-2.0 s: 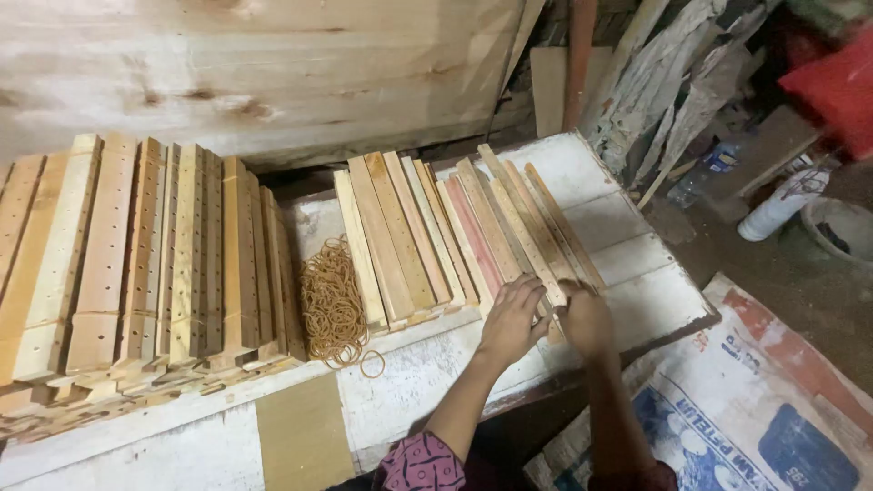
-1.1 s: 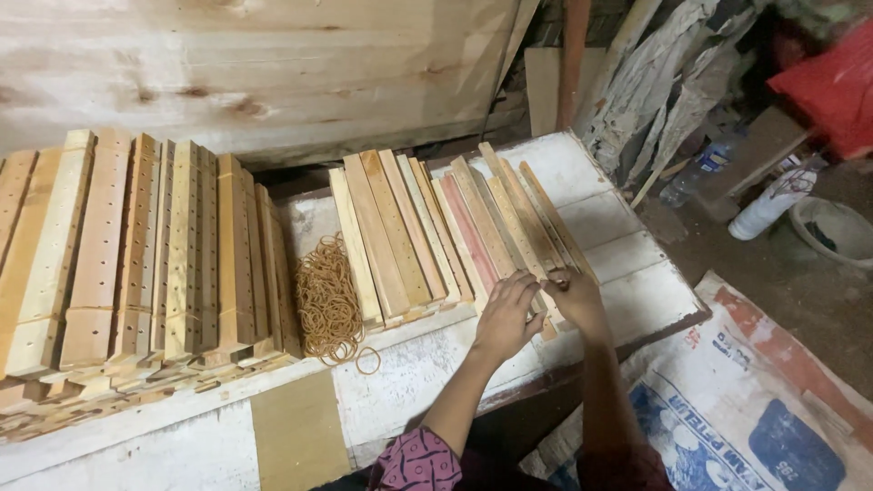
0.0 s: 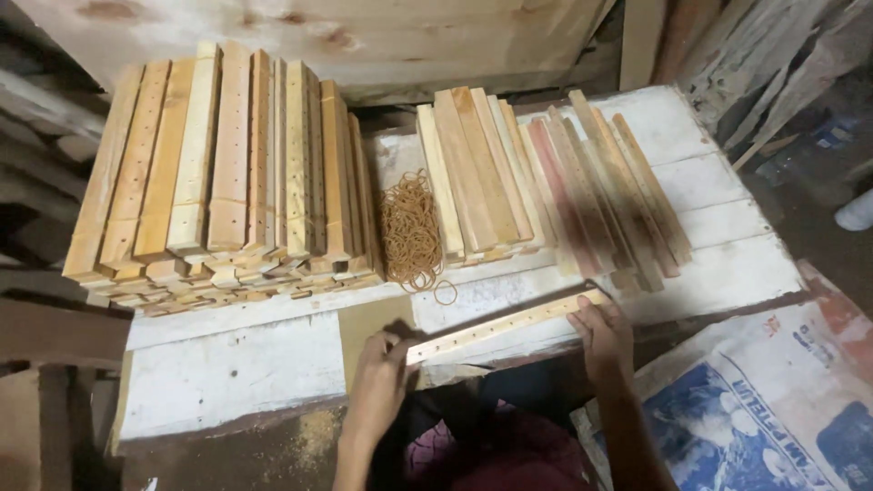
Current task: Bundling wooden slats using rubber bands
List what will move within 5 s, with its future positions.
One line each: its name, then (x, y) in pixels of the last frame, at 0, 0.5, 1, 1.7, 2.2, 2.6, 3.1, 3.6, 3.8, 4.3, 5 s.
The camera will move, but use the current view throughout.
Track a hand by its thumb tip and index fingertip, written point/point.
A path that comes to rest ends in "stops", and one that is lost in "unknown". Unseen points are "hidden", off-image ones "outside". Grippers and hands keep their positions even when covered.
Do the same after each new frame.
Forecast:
pale drilled wooden slat bundle: (502, 325) (437, 335) (423, 340) (414, 337) (412, 341) (411, 340) (412, 331) (412, 338) (414, 334) (404, 329) (414, 345)
tan rubber band: hidden hidden hidden hidden (424, 283) (431, 313) (538, 319) (505, 315) (486, 320) (489, 311) (492, 328)
left hand: (411, 366)/(415, 345) (351, 373)/(351, 345) (333, 377)/(326, 349) (326, 374)/(318, 352) (398, 360)/(379, 336) (432, 327)/(421, 296) (496, 341)/(483, 297) (484, 334)/(472, 318) (482, 331)/(472, 310) (478, 318)/(466, 297) (485, 346)/(472, 326)
right hand: (586, 308)/(581, 306) (514, 318)/(519, 302) (533, 333)/(521, 303) (508, 330)/(506, 307) (431, 278)/(430, 281) (444, 319)/(443, 312) (529, 330)/(532, 307) (495, 336)/(494, 285) (475, 342)/(472, 315) (540, 329)/(513, 313) (501, 344)/(493, 313)

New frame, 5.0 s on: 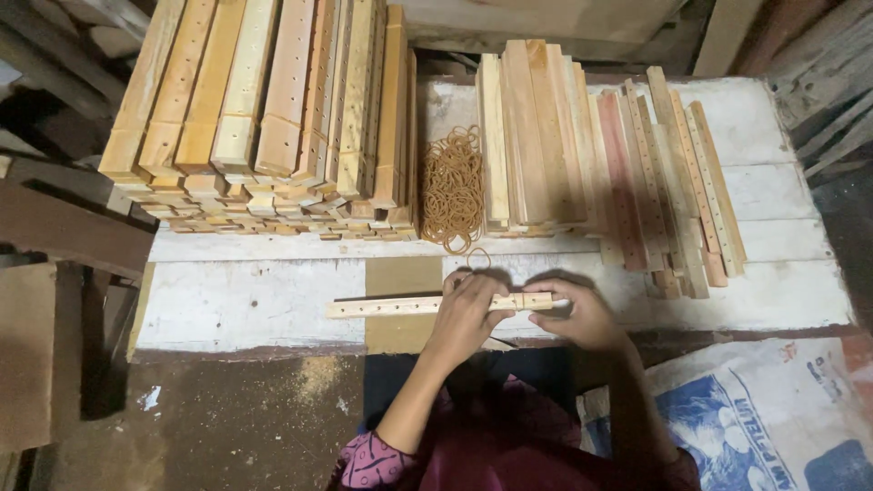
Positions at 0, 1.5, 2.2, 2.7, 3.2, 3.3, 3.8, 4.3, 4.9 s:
pale drilled wooden slat bundle: (439, 304) (534, 274) (439, 293) (435, 289) (428, 290) (427, 291) (424, 291) (422, 290) (434, 287)
tan rubber band: (522, 300) (519, 380) (362, 301) (360, 297) (356, 298) (357, 299) (353, 300) (349, 298) (360, 294)
tan rubber band: hidden hidden hidden hidden hidden hidden (442, 190) (453, 245) (540, 278)
left hand: (513, 316)/(504, 294) (542, 334)/(525, 301) (425, 305)/(437, 291) (479, 302)/(472, 279) (477, 298)/(469, 279) (476, 297)/(467, 279) (475, 296)/(462, 276) (456, 262)/(445, 236) (507, 298)/(493, 259)
right hand: (528, 318)/(525, 286) (539, 334)/(527, 317) (542, 291)/(541, 281) (491, 257)/(489, 249) (481, 254)/(478, 246) (475, 248)/(471, 237) (444, 195)/(438, 184) (459, 248)/(460, 249) (534, 290)/(540, 260)

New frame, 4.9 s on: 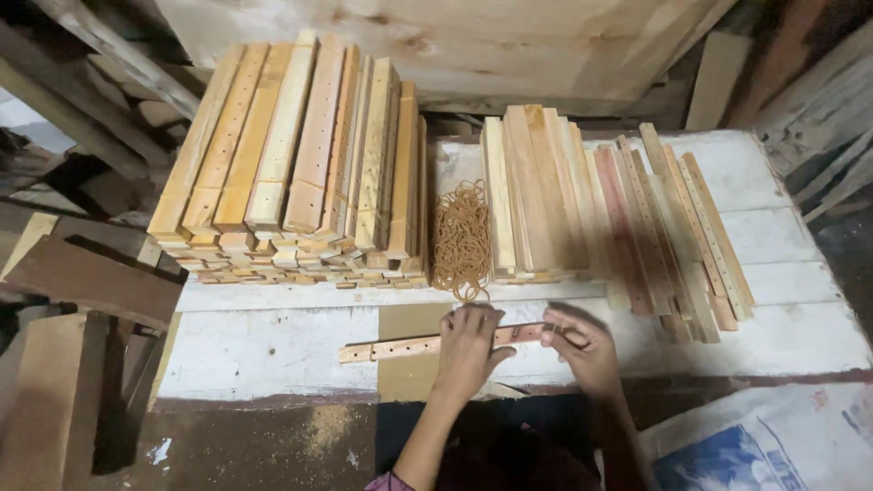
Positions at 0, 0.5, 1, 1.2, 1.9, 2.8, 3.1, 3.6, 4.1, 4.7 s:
pale drilled wooden slat bundle: (445, 342) (447, 345) (442, 339) (445, 342) (446, 355) (415, 361) (367, 336) (201, 155) (244, 130) (260, 109)
tan rubber band: (372, 351) (367, 354) (363, 357) (364, 356) (368, 359) (356, 361) (309, 310) (162, 72) hidden hidden
tan rubber band: (548, 330) (516, 340) (521, 333) (517, 331) (517, 349) (473, 362) (431, 369) hidden hidden hidden
left hand: (517, 352)/(501, 313) (511, 349)/(497, 329) (502, 332)/(489, 314) (511, 348)/(497, 327) (510, 363)/(500, 342) (460, 388)/(455, 388) (426, 389)/(404, 381) (210, 181)/(192, 154) (258, 137)/(265, 120) (284, 154)/(264, 121)
right hand: (543, 342)/(547, 312) (510, 357)/(508, 333) (576, 358)/(550, 334) (557, 335)/(541, 309) (525, 361)/(515, 335) (484, 373)/(480, 353) (449, 391)/(441, 361) (192, 230)/(216, 161) (221, 161)/(243, 154) (344, 245)/(338, 211)

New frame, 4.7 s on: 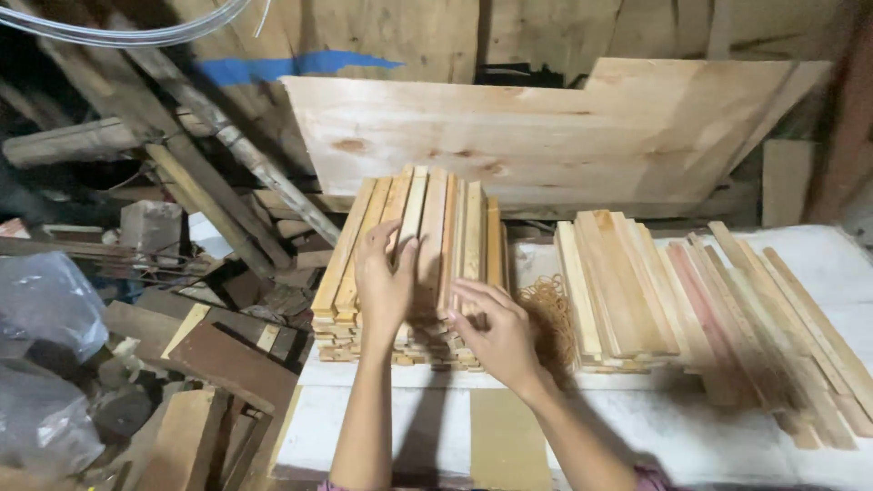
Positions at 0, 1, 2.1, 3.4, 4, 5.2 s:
pink and tan wooden slat bundle: (713, 318) (713, 318) (713, 318) (713, 325) (708, 340) (606, 419)
left hand: (417, 247)/(405, 226) (775, 403)/(775, 369) (769, 392)/(764, 363) (763, 405)/(715, 363) (739, 410)/(729, 382) (520, 419)/(501, 399)
right hand: (454, 316)/(452, 289) (777, 397)/(789, 385) (781, 385)/(797, 373) (803, 397)/(806, 379) (804, 415)/(791, 404) (717, 424)/(732, 399)

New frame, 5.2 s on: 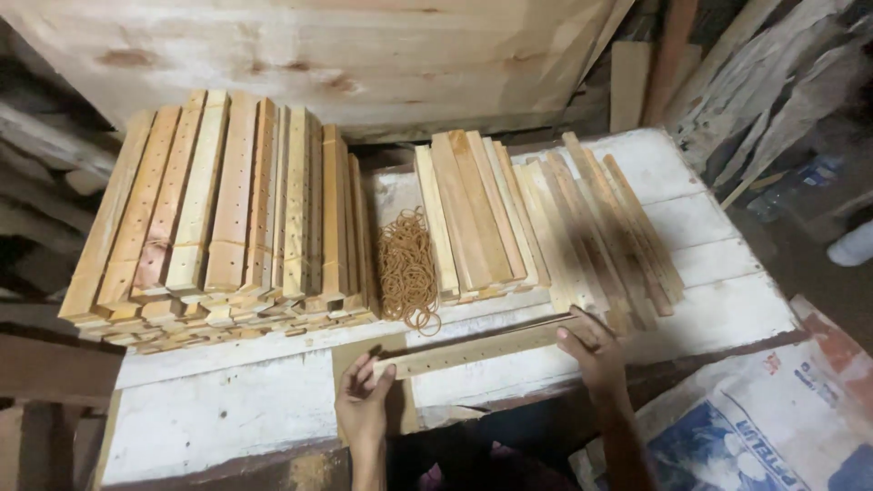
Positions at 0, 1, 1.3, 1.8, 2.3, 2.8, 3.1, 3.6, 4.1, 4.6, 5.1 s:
pink and tan wooden slat bundle: (475, 349) (435, 359) (434, 362) (433, 363) (433, 366) (420, 366) (397, 376) (390, 378) (394, 375) stops
tan rubber band: (428, 323) (428, 323) (428, 323) (428, 323) (428, 323) (428, 323) (428, 323) (428, 323) (439, 347) (511, 400) (525, 360)
left hand: (390, 373)/(370, 356) (349, 404)/(329, 371) (346, 402)/(328, 376) (345, 404)/(329, 378) (345, 404)/(331, 380) (325, 406)/(314, 381) (307, 419)/(293, 394) (309, 420)/(287, 388) (430, 380)/(412, 344) (501, 404)/(499, 399) (475, 373)/(460, 347)
right hand: (564, 337)/(576, 311) (531, 363)/(533, 330) (530, 358)/(532, 330) (527, 349)/(532, 332) (529, 350)/(535, 334) (518, 351)/(523, 336) (494, 361)/(497, 334) (475, 349)/(481, 329) (449, 357)/(447, 350) (541, 399)/(530, 404) (519, 373)/(520, 347)

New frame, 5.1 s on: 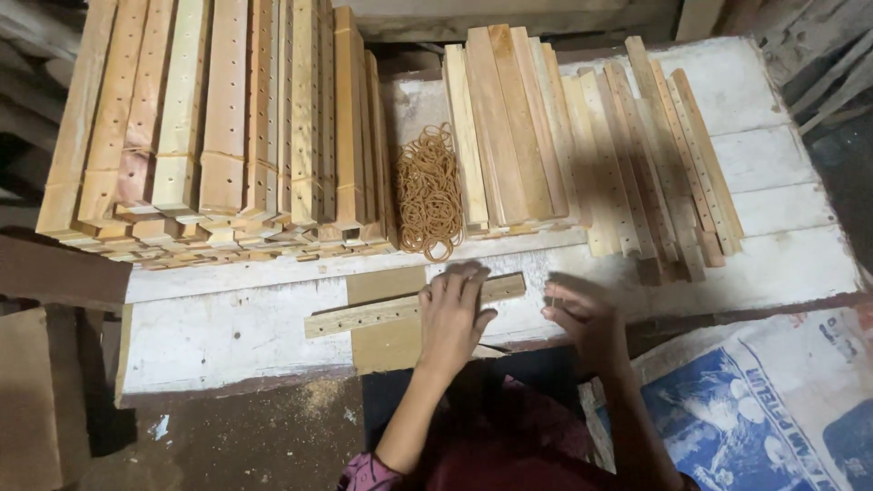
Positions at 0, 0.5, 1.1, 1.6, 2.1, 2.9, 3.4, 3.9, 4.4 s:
pink and tan wooden slat bundle: (415, 306) (410, 315) (410, 304) (409, 310) (417, 321) (415, 322) (417, 328) (405, 343) (406, 346)
tan rubber band: (552, 301) (518, 292) (489, 347) (497, 293) (499, 312) (496, 313) (496, 319) (482, 336) (467, 354)
left hand: (500, 314)/(486, 286) (484, 317)/(471, 289) (488, 297)/(471, 262) (489, 307)/(476, 272) (493, 332)/(487, 298) (489, 340)/(478, 308) (486, 340)/(480, 311) (476, 362)/(475, 343) (443, 364)/(432, 366)
right hand: (544, 314)/(548, 288) (506, 317)/(510, 265) (501, 409)/(486, 421) (539, 312)/(527, 298) (518, 301)/(513, 289) (497, 334)/(484, 306) (501, 335)/(492, 308) (483, 341)/(476, 314) (469, 371)/(467, 339)

